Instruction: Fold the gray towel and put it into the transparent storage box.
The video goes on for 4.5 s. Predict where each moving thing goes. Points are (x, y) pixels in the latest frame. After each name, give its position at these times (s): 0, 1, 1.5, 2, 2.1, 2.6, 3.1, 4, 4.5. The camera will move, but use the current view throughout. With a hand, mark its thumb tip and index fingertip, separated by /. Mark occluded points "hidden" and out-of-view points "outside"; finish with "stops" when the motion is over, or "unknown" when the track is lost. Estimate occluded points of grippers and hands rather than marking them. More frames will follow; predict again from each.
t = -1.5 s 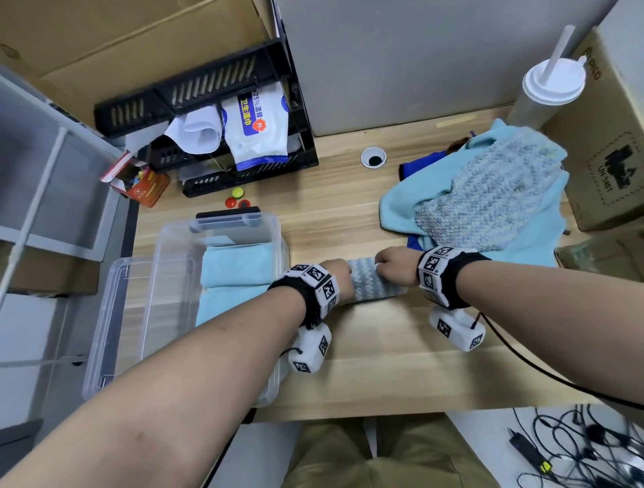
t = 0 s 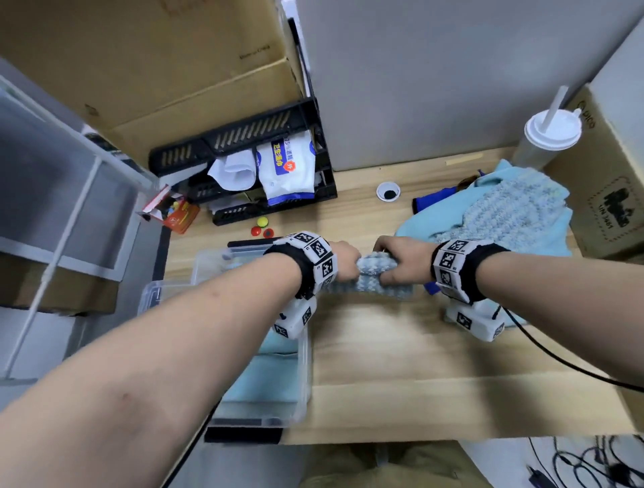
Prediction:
gray knitted towel: (372, 276) (256, 389) (258, 385) stops
gray knitted towel: (508, 211) (508, 211) (508, 211) (508, 211) (508, 211) (508, 211) (498, 225) (360, 198) (368, 207)
left hand: (356, 270)/(351, 266) (226, 386)/(227, 371) (233, 363)/(234, 356) (224, 321)/(219, 324) (244, 289)/(238, 286) (378, 242)/(376, 238) (390, 254)/(390, 248) (358, 145)/(356, 134) (335, 157)/(319, 147)
right hand: (380, 280)/(381, 260) (275, 375)/(273, 367) (280, 375)/(279, 365) (268, 344)/(269, 346) (278, 312)/(274, 310) (470, 236)/(472, 224) (479, 249)/(473, 242) (377, 150)/(388, 151) (370, 180)/(376, 173)

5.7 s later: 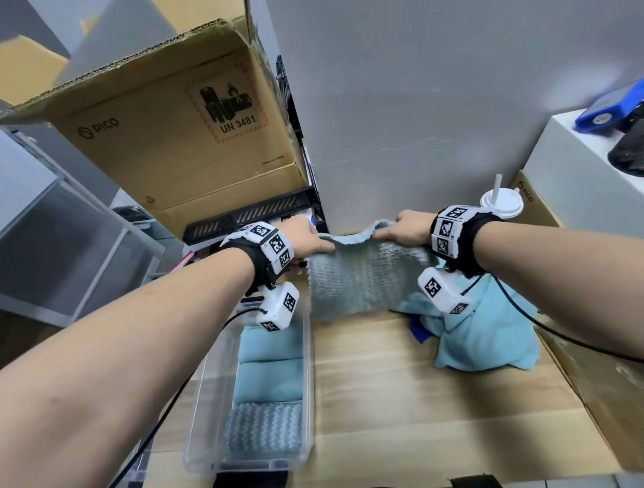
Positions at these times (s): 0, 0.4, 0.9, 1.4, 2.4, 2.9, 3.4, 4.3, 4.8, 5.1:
gray knitted towel: (362, 274) (362, 272) (370, 266) (362, 266) (361, 265) (369, 350) (374, 340) (370, 331) (383, 351) (379, 351)
left hand: (332, 245)/(306, 245) (368, 219)/(351, 246) (363, 223)/(345, 243) (351, 245)/(342, 248) (324, 262)/(317, 258) (341, 389)/(340, 374) (335, 322)/(339, 322) (360, 377)/(361, 346) (364, 341)/(361, 343) (360, 346)/(354, 353)
right hand: (374, 234)/(394, 243) (365, 226)/(359, 239) (373, 226)/(363, 230) (386, 236)/(389, 239) (390, 250)/(393, 249) (396, 372)/(405, 370) (395, 318)/(402, 321) (391, 357)/(384, 347) (400, 334)/(397, 334) (389, 343)/(387, 328)

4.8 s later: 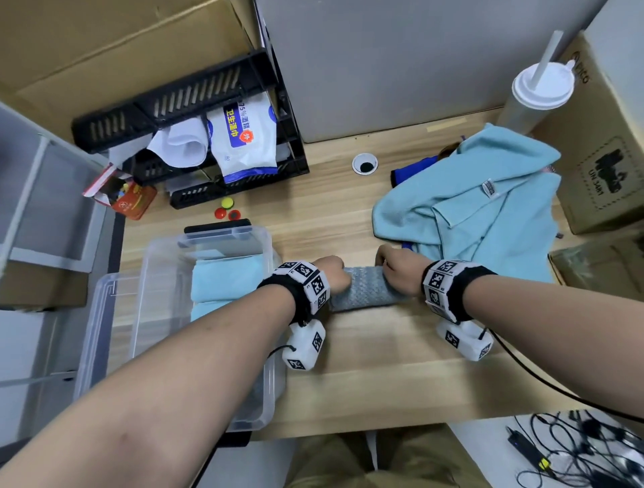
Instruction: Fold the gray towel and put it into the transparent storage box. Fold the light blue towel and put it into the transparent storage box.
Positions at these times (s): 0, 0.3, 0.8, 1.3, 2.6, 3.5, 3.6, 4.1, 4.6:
gray knitted towel: (365, 287) (361, 288) (370, 308) (362, 278) (223, 382) (232, 390) (231, 395) (224, 377) (224, 377)
left hand: (343, 275)/(340, 278) (338, 281)/(331, 289) (363, 309)/(356, 283) (361, 279)/(352, 275) (182, 359)/(184, 354) (185, 398)/(201, 388) (187, 398)/(201, 391) (212, 290)/(217, 299) (361, 227)/(364, 225)
right hand: (387, 266)/(383, 266) (374, 279)/(372, 259) (387, 309)/(387, 295) (371, 280)/(373, 254) (223, 371)/(214, 362) (225, 380)/(222, 385) (229, 384)/(226, 391) (228, 287)/(228, 292) (449, 216)/(448, 205)

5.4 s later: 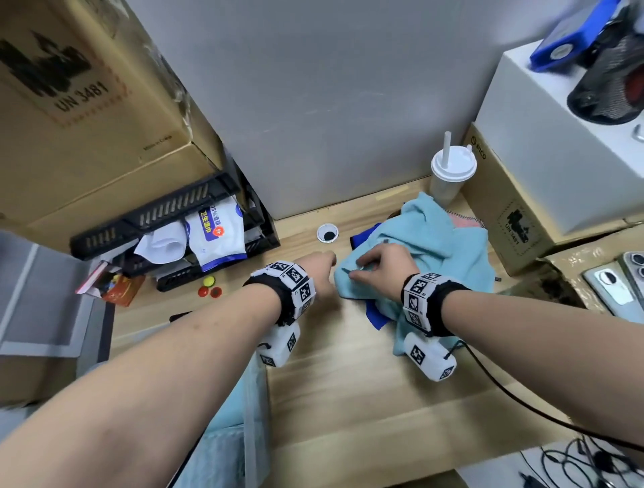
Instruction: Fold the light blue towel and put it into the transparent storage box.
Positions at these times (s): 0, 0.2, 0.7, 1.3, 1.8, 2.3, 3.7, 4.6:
light blue towel: (415, 252) (406, 250) (331, 300) (303, 255) (310, 272) (298, 265) (315, 278) (291, 282)
left hand: (336, 284)/(332, 262) (325, 278)/(342, 236) (304, 230)/(293, 222) (280, 263)/(264, 261) (221, 265)/(206, 267) (225, 281)/(202, 270) (269, 270)/(264, 214) (182, 266)/(175, 266)
right hand: (350, 272)/(357, 265) (334, 275)/(337, 271) (290, 213)/(285, 206) (322, 180)/(312, 176) (308, 201)/(328, 208) (353, 182)/(354, 180) (262, 226)/(281, 224) (321, 276)/(323, 267)

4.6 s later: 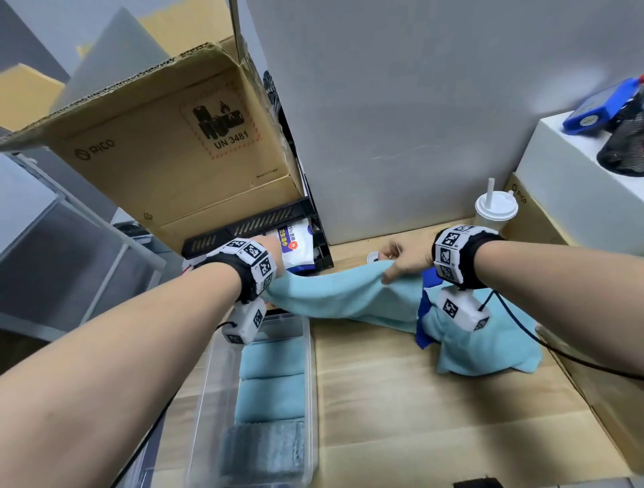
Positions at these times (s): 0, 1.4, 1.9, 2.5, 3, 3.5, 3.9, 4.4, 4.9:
light blue towel: (347, 295) (338, 268) (378, 290) (358, 285) (348, 286) (357, 260) (355, 256) (355, 271) (373, 281)
left hand: (272, 266)/(270, 263) (274, 198)/(281, 204) (342, 233)/(347, 232) (355, 228)/(354, 231) (340, 222)/(342, 222) (293, 234)/(300, 236) (294, 237)/(293, 214) (347, 227)/(352, 223) (305, 281)/(329, 256)
right hand: (383, 283)/(386, 275) (394, 241)/(402, 247) (358, 228)/(350, 233) (353, 222)/(346, 235) (384, 259)/(373, 256) (374, 227)/(379, 228) (368, 209)/(367, 183) (351, 226)/(349, 190) (369, 220)/(362, 191)

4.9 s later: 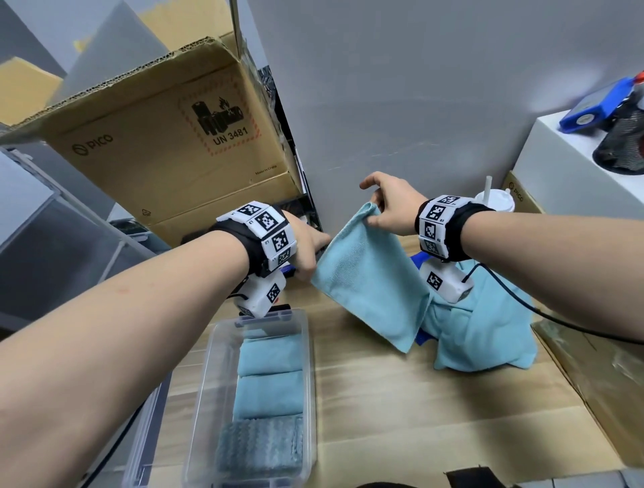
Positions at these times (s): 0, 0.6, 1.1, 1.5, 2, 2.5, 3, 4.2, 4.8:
light blue towel: (372, 277) (362, 276) (366, 287) (346, 269) (369, 276) (359, 265) (374, 263) (367, 268) (359, 258)
left hand: (305, 277)/(329, 252) (356, 234)/(353, 220) (350, 232)/(353, 236) (298, 191)/(297, 197) (332, 271)/(333, 241) (339, 258)/(333, 254) (353, 228)/(343, 233) (317, 216)/(317, 217) (306, 228)/(304, 224)
right hand: (368, 217)/(361, 188) (358, 227)/(351, 194) (359, 241)/(351, 215) (382, 281)/(383, 269) (370, 251)/(369, 247) (367, 216)/(363, 213) (358, 226)/(348, 209) (377, 233)/(371, 224) (382, 208)/(383, 202)

